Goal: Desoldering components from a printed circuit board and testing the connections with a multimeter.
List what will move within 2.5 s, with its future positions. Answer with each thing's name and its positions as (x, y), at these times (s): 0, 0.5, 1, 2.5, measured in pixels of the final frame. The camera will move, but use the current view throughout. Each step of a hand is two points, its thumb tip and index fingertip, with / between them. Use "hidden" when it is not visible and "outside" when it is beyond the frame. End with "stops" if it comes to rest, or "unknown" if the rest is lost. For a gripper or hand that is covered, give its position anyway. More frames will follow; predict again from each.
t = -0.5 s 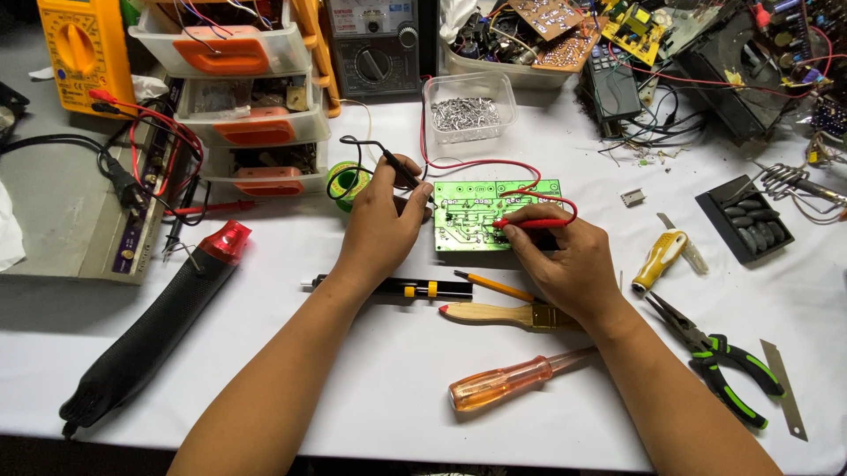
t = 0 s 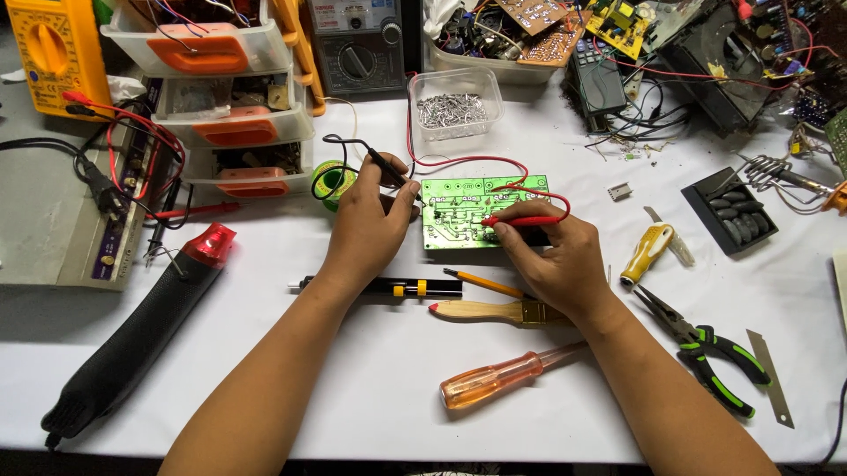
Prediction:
red multimeter probe: (524, 221) (512, 233) (510, 234) (542, 219)
right hand: (498, 226)/(498, 213) (486, 238)/(486, 227) (483, 241)/(481, 228) (515, 227)/(515, 217)

